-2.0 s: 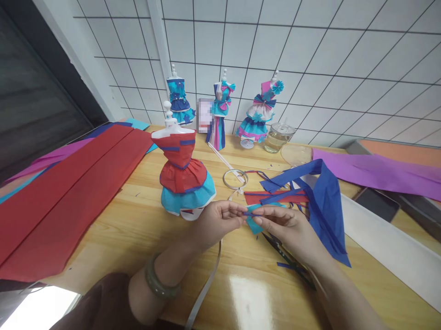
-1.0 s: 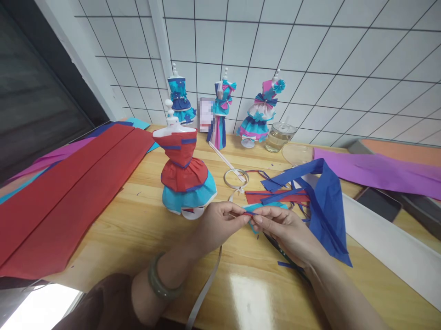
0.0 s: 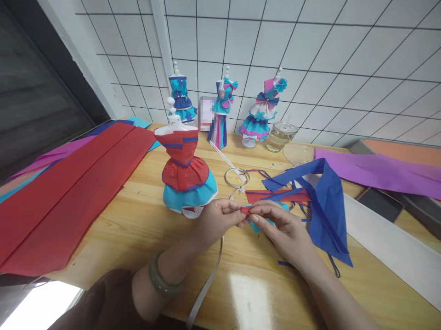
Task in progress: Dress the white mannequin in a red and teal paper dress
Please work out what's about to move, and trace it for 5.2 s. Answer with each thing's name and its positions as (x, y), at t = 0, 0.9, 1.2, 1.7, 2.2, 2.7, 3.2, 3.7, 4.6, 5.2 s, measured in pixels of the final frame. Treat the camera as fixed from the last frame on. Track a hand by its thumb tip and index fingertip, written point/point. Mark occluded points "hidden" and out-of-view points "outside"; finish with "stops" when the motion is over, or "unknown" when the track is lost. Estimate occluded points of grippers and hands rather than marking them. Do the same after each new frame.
small red and blue paper strip: (245, 211) (245, 209) (246, 210) (246, 210) (247, 213) (249, 213) (252, 216) (252, 214) (261, 207) (259, 213)
left hand: (253, 213)/(249, 213) (251, 212)/(250, 212) (252, 213)/(250, 212) (247, 207)/(251, 214) (250, 210)/(249, 215) (250, 212)/(252, 217) (251, 214)/(252, 219) (248, 210)/(250, 218) (248, 212)/(242, 226) (248, 218)/(259, 217)
right hand: (252, 217)/(249, 216) (255, 215)/(251, 214) (256, 215)/(252, 215) (257, 217)/(253, 216) (255, 220)/(251, 218) (257, 215)/(255, 216) (256, 216)/(254, 216) (260, 212)/(260, 208) (266, 206)/(266, 197) (257, 216)/(254, 204)

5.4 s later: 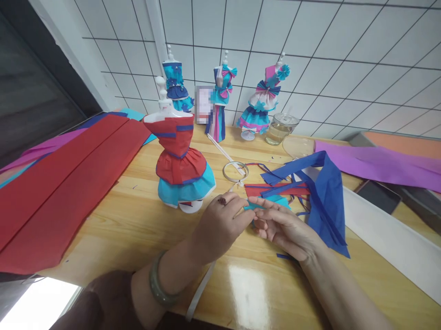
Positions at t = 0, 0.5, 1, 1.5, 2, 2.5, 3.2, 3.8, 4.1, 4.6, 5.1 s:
small red and blue paper strip: (256, 210) (249, 205) (250, 209) (247, 210) (248, 210) (250, 210) (251, 210) (273, 244) (270, 238) (245, 198) (254, 211)
roll of white double-sided tape: (235, 171) (235, 171) (235, 171) (235, 171) (235, 171) (235, 171) (235, 171) (235, 171) (233, 171) (259, 165) (274, 180)
left hand: (246, 214)/(251, 218) (242, 209)/(243, 210) (242, 213)/(247, 212) (248, 211)/(245, 210) (245, 207)/(248, 209) (243, 212)/(248, 214) (245, 213)/(249, 218) (262, 245)/(269, 252) (261, 240)/(265, 246) (241, 204)/(244, 205) (254, 217)/(248, 218)
right hand: (255, 212)/(250, 199) (255, 211)/(251, 197) (254, 212)/(251, 197) (253, 214)/(250, 200) (254, 213)/(250, 199) (255, 212)/(250, 198) (286, 188)/(286, 182) (257, 196)/(248, 195) (251, 181)/(240, 178) (256, 184)/(256, 185) (278, 200)/(273, 197)

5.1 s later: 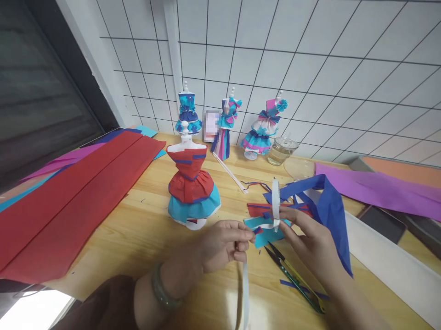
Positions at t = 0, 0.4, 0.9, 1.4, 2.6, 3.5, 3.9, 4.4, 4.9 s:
small red and blue paper strip: (257, 232) (265, 247) (268, 240) (267, 243) (271, 255) (258, 227) (258, 226) (258, 226) (251, 218)
roll of white double-sided tape: (276, 203) (285, 200) (274, 207) (258, 217) (255, 219) (264, 238) (264, 238) (265, 240) (262, 234)
left hand: (257, 238)/(251, 238) (267, 253)/(260, 251) (269, 245)/(262, 247) (264, 246)/(264, 250) (268, 259)/(267, 263) (256, 231)/(254, 236) (257, 231)/(254, 235) (256, 232)/(253, 234) (250, 223)/(250, 222)
right hand: (280, 222)/(275, 218) (280, 221)/(280, 221) (271, 231)/(266, 229) (267, 231)/(260, 221) (267, 224)/(259, 220) (264, 237)/(253, 212) (263, 238)/(255, 211) (268, 229)/(260, 206) (270, 230)/(257, 212)

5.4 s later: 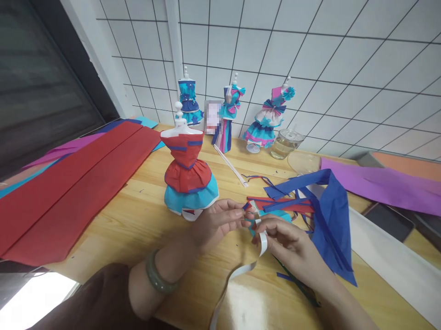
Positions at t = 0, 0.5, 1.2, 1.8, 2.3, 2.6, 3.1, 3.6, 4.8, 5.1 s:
small red and blue paper strip: (246, 207) (244, 205) (244, 205) (252, 217) (260, 229) (259, 226) (253, 215) (258, 220) (259, 219) (258, 217)
roll of white double-sided tape: (256, 218) (258, 215) (256, 218) (265, 227) (268, 239) (270, 237) (265, 236) stops
left hand: (246, 213)/(246, 211) (243, 211)/(241, 211) (243, 211)/(241, 211) (251, 223)/(249, 220) (257, 234)/(257, 235) (255, 229)/(254, 230) (251, 219)/(252, 223) (249, 224)/(255, 228) stops
right hand: (261, 234)/(256, 237) (255, 249)/(251, 254) (261, 242)/(251, 242) (265, 222)/(272, 221) (263, 225)/(256, 220) (264, 226)/(256, 220) (263, 232)/(256, 233) (259, 230)/(253, 233) (256, 230)/(252, 235) (254, 231)/(250, 232)

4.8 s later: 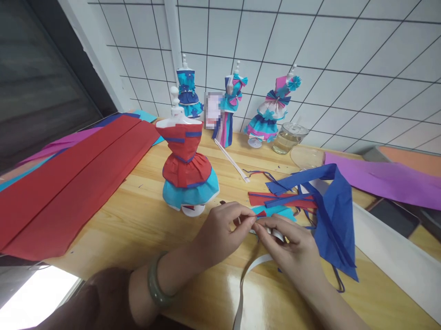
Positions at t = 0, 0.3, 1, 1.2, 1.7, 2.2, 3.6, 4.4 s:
small red and blue paper strip: (260, 214) (260, 213) (252, 204) (254, 209) (260, 216) (269, 232) (262, 219) (257, 210)
roll of white double-sided tape: (269, 234) (268, 234) (256, 227) (256, 237) (256, 237) (249, 261) (242, 253) (239, 248)
black and yellow thread snips: (299, 273) (299, 273) (299, 273) (299, 273) (297, 263) (302, 265) (303, 269) (308, 261)
left hand: (252, 219)/(256, 225) (251, 218)/(257, 223) (248, 209)/(248, 208) (250, 214)/(250, 215) (253, 221)/(255, 222) (261, 234)/(264, 237) (257, 220)/(254, 225) (247, 216)/(251, 218)
right hand: (257, 226)/(254, 231) (256, 227)/(251, 228) (262, 223)/(252, 205) (292, 215)/(281, 205) (310, 277)/(294, 263) (288, 265)/(277, 264) (296, 271)/(281, 255) (242, 251)/(238, 259)

